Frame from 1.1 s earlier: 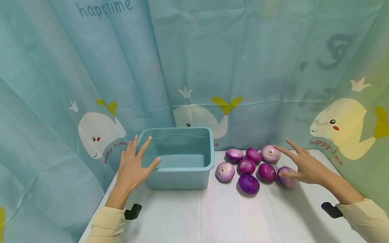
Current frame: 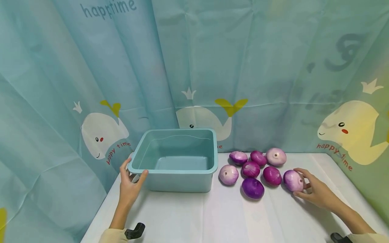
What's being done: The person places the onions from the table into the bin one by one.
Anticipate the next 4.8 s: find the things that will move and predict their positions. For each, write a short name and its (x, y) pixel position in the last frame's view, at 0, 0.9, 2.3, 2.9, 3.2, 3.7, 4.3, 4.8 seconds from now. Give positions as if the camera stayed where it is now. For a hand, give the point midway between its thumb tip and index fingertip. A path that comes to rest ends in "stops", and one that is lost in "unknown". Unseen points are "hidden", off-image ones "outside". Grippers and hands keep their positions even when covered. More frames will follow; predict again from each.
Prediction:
pale purple onion: (294, 181) (294, 166) (259, 133) (221, 128) (205, 129) (189, 133) (191, 147) (192, 162)
right hand: (295, 183) (294, 168) (258, 135) (219, 129) (202, 130) (188, 134) (187, 136) (196, 136)

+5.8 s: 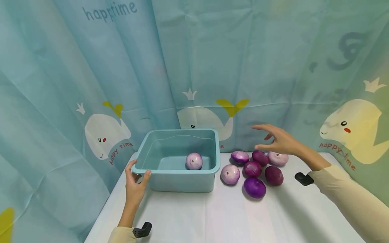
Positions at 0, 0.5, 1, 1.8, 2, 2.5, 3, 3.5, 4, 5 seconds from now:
onion with pale top and purple base: (278, 159) (278, 159) (277, 157) (276, 156) (276, 157) (284, 150) (285, 132) (282, 120) (258, 119) (198, 132)
right hand: (255, 139) (272, 146) (277, 155) (276, 156) (277, 156) (284, 151) (287, 134) (284, 122) (259, 120) (197, 132)

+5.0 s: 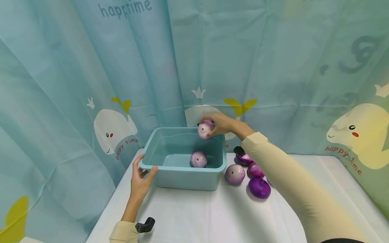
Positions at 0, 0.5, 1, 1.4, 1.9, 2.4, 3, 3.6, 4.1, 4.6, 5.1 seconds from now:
onion with pale top and purple base: (207, 130) (204, 133) (211, 159) stops
magenta onion: (279, 177) (279, 177) (279, 177) (279, 177) (279, 177) (279, 177) (279, 177) (279, 175) (279, 175) (279, 172) (282, 150)
right hand: (204, 130) (202, 133) (200, 131) (216, 134) (250, 143) (270, 153) (279, 166) (280, 177) (280, 177) (278, 173) (279, 152)

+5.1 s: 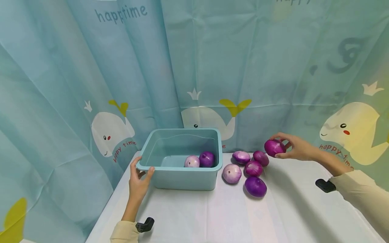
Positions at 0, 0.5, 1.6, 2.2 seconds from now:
magenta onion: (275, 148) (272, 129) (241, 122) (204, 125)
right hand: (273, 150) (271, 131) (240, 123) (202, 126)

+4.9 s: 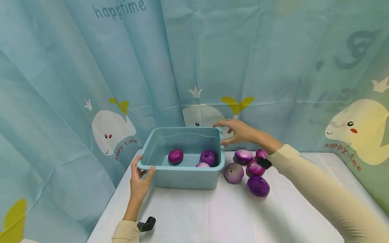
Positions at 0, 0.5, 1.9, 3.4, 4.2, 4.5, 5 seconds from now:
streaked magenta onion: (255, 168) (255, 168) (257, 167) (264, 145) (263, 132) (258, 128) (234, 123)
right hand: (217, 136) (245, 139) (256, 166) (263, 148) (263, 133) (258, 130) (234, 124)

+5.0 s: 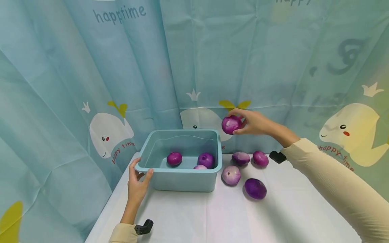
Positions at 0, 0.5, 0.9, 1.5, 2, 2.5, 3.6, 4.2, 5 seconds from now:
streaked magenta onion: (232, 125) (207, 127) (196, 133) (188, 138) (189, 158) stops
right hand: (231, 126) (207, 128) (195, 133) (186, 140) (184, 140) (187, 136) (253, 140) (258, 145) (259, 158)

